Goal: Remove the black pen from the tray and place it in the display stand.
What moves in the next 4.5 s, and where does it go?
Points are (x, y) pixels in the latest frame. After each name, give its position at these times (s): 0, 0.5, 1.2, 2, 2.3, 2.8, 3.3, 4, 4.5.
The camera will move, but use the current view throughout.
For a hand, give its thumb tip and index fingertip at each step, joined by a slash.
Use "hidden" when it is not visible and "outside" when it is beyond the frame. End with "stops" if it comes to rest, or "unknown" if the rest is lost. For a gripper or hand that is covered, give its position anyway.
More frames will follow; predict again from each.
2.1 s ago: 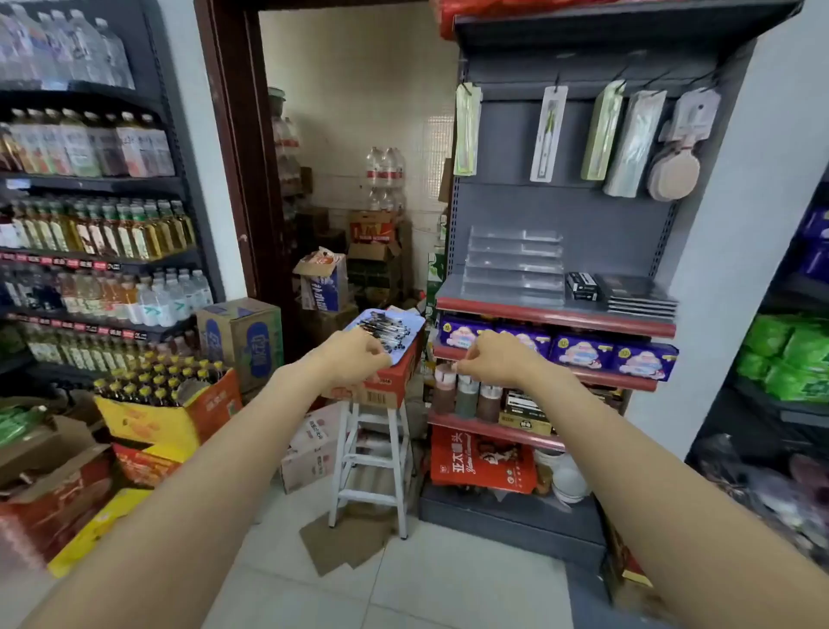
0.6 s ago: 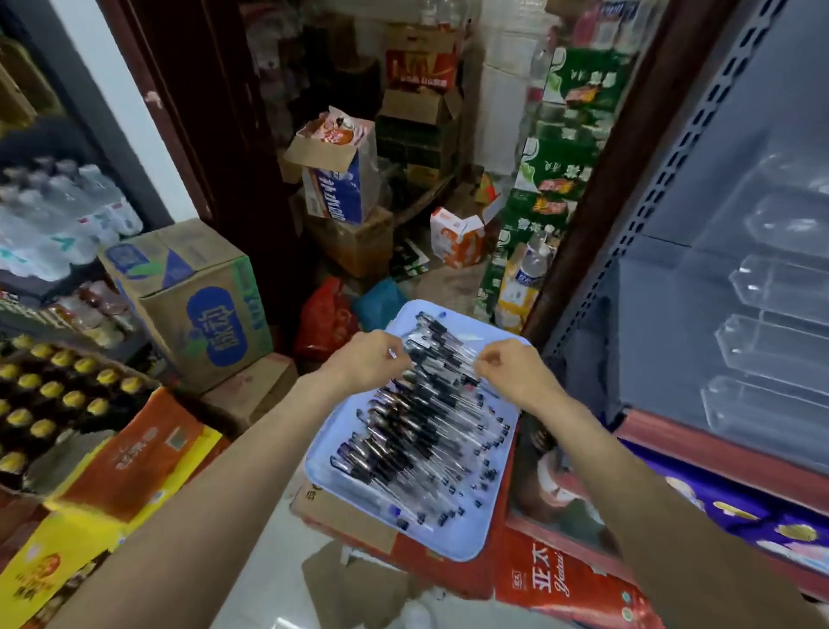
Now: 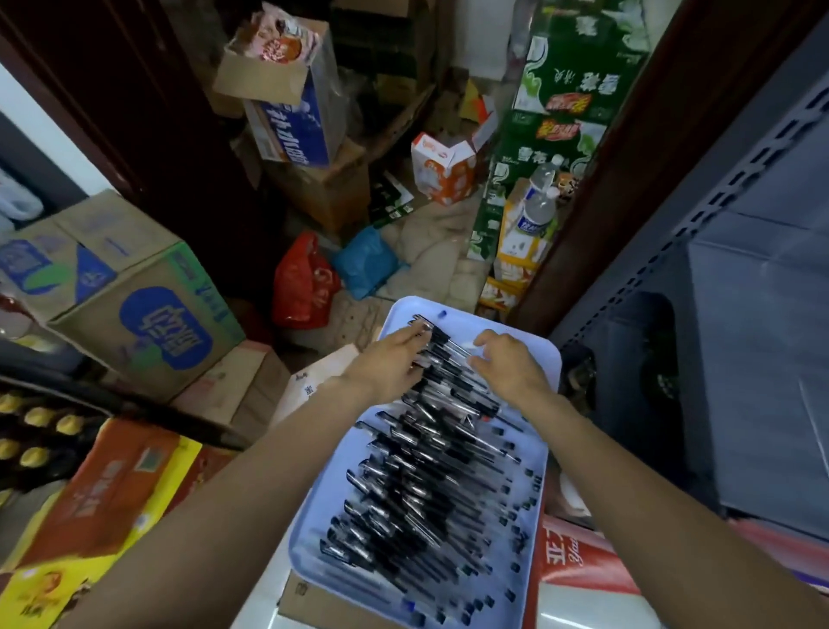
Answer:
black gel pen: (443, 336) (446, 343) (452, 327) outside hidden hidden outside outside outside
black gel pen: hidden (436, 352) (439, 322) outside outside outside outside outside outside
left hand: (418, 365)/(427, 325) (412, 355)/(421, 333) (431, 328)/(422, 340) outside outside outside outside outside outside
right hand: (471, 355)/(477, 339) (479, 361)/(484, 372) (476, 358)/(473, 365) outside unknown

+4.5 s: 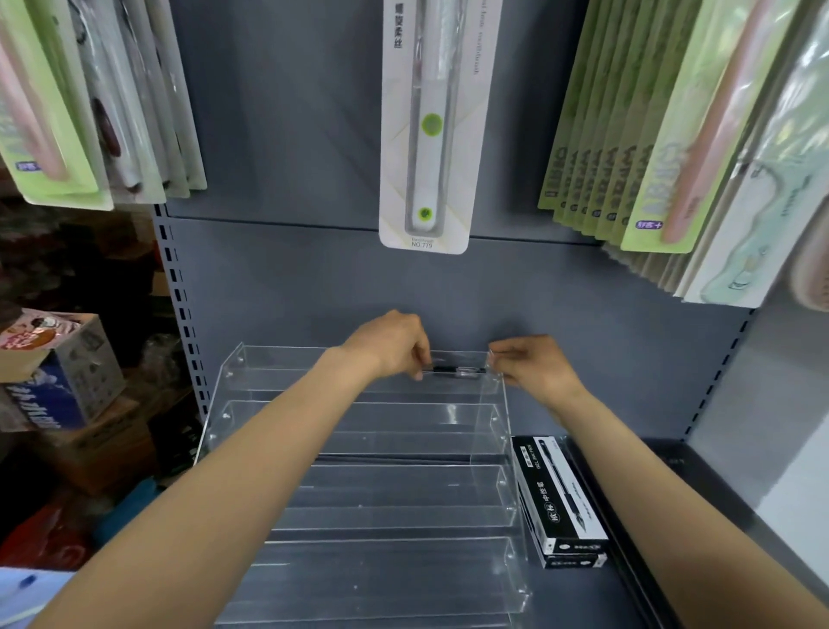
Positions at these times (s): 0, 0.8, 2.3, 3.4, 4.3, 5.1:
black gel pen: (456, 375) (438, 374) hidden hidden (438, 381) (438, 381)
black gel pen: hidden hidden outside outside (87, 419) (409, 361)
black gel pen: hidden hidden hidden outside (126, 411) (308, 346)
left hand: (418, 374)/(428, 363) (409, 348)/(415, 337) outside outside (181, 409)/(176, 422) (319, 340)/(332, 340)
right hand: (489, 360)/(488, 346) (464, 353)/(448, 337) outside outside (224, 381)/(211, 365) (462, 356)/(456, 350)

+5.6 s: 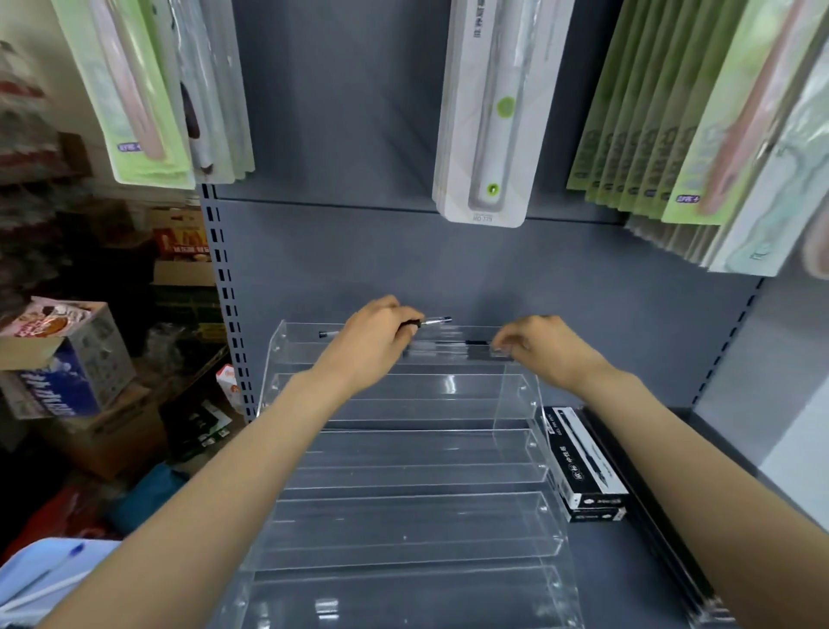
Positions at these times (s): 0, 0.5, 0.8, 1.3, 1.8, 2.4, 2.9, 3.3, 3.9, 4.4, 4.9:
black gel pen: (464, 344) (482, 340) (489, 348) (489, 348) (489, 348) hidden hidden hidden hidden hidden hidden
black gel pen: (395, 327) (438, 327) (478, 340) (472, 342) (479, 343) (463, 356) hidden hidden hidden hidden hidden
black gel pen: hidden hidden hidden hidden hidden hidden hidden outside outside outside (28, 475)
black gel pen: hidden hidden hidden hidden hidden hidden hidden hidden outside outside (18, 481)
left hand: (410, 321)/(422, 317) (437, 327)/(445, 322) (470, 332)/(476, 336) (434, 349)/(421, 346) (427, 347)/(415, 345) (239, 405)/(247, 389) outside outside outside outside outside/(2, 456)
right hand: (512, 344)/(493, 346) (511, 344)/(502, 331) (521, 347)/(511, 327) (508, 355)/(506, 348) (518, 350)/(507, 348) (288, 407)/(274, 403) outside outside outside outside (44, 508)/(34, 516)

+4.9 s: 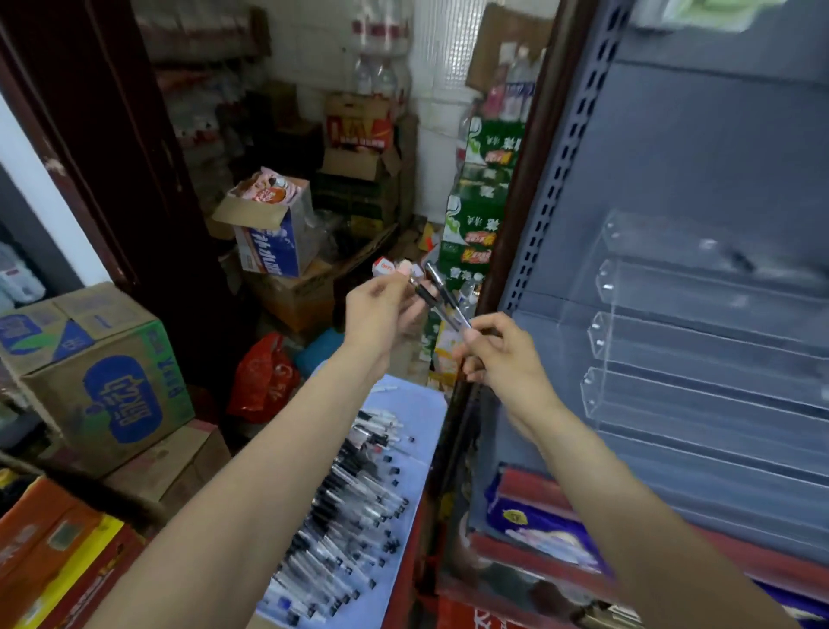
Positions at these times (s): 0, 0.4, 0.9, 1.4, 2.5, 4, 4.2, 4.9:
black gel pen: (449, 300) (773, 271) outside outside outside outside outside hidden
black gel pen: (434, 303) (791, 224) outside outside outside outside outside outside
left hand: (409, 269)/(421, 282) (737, 239)/(745, 268) outside (810, 226)/(805, 188) outside (756, 239)/(766, 239) (753, 242)/(762, 245) (530, 318)/(530, 321)
right hand: (465, 328)/(464, 331) (743, 285)/(750, 288) outside outside outside outside outside (602, 313)/(582, 310)

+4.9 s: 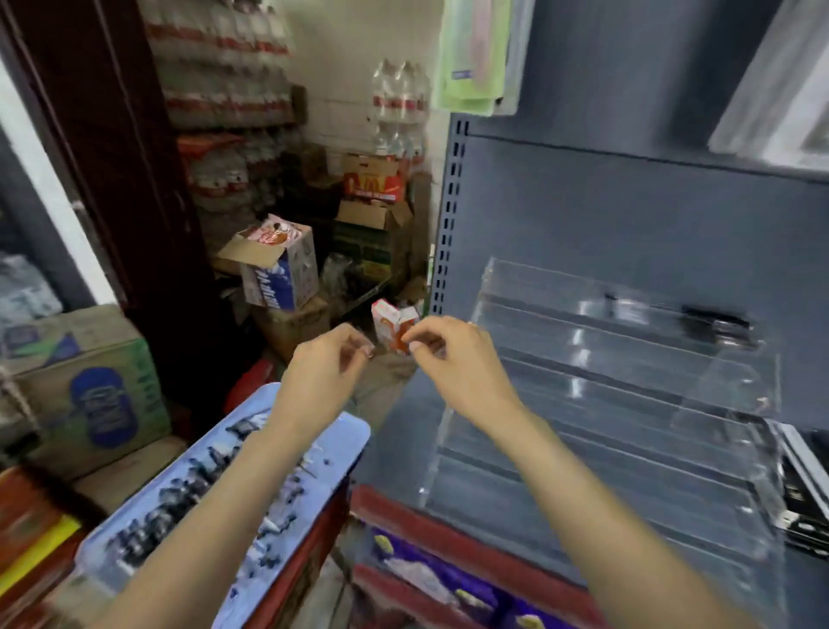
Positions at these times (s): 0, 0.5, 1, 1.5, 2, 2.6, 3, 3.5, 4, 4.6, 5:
black gel pen: hidden hidden (247, 479) (241, 473) (270, 422) (643, 336) (714, 301) (679, 310) (679, 313) (686, 318) (686, 318)
black gel pen: hidden hidden (191, 455) (184, 449) (224, 366) (610, 295) (669, 276) (675, 286) (678, 292) (714, 305) (702, 309)
left hand: (364, 345)/(367, 348) (174, 476)/(192, 465) (199, 463)/(219, 440) (196, 451)/(205, 435) (266, 378)/(246, 400) (598, 293)/(577, 305) (633, 269)/(637, 254) (629, 284)/(631, 283) (624, 290)/(637, 289) (646, 297)/(658, 299) (655, 308)/(649, 307)
right hand: (413, 342)/(399, 339) (233, 474)/(237, 468) (243, 500)/(258, 491) (235, 481)/(246, 471) (259, 397)/(274, 397) (676, 344)/(703, 344) (763, 313)/(775, 307) (741, 325)/(733, 319) (737, 335)/(724, 334) (741, 312)/(734, 310) (751, 320)/(731, 310)

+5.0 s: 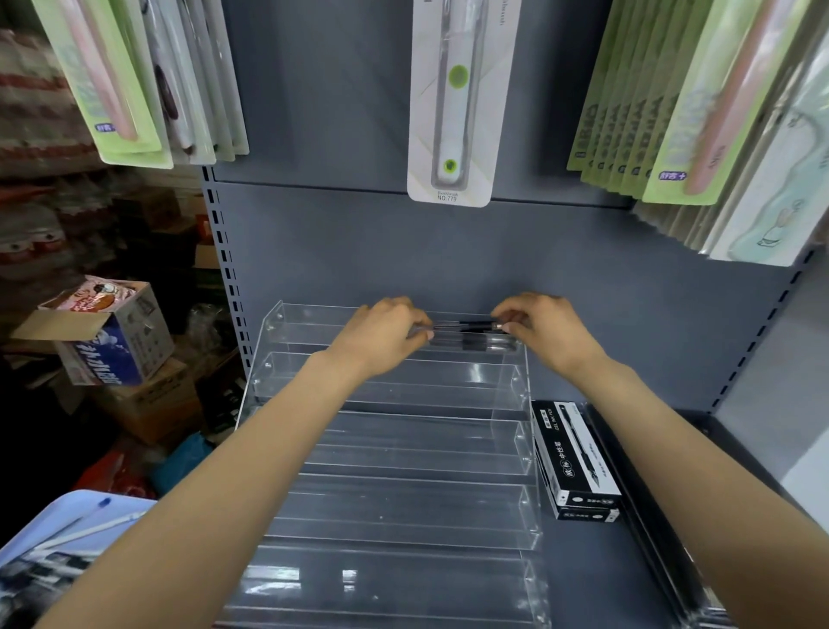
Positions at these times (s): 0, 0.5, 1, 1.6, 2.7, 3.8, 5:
black gel pen: (460, 323) (456, 324) (432, 340) hidden hidden hidden hidden
black gel pen: hidden hidden hidden hidden outside (192, 353) (347, 324)
black gel pen: hidden hidden hidden hidden outside (163, 337) (290, 298)
left hand: (429, 328)/(432, 325) (422, 322)/(426, 315) (196, 443)/(207, 432) outside outside (172, 337)/(168, 364) (284, 297)/(293, 290)
right hand: (509, 323)/(496, 316) (489, 328)/(480, 319) (246, 422)/(229, 423) outside outside (226, 340)/(206, 338) (382, 322)/(371, 326)

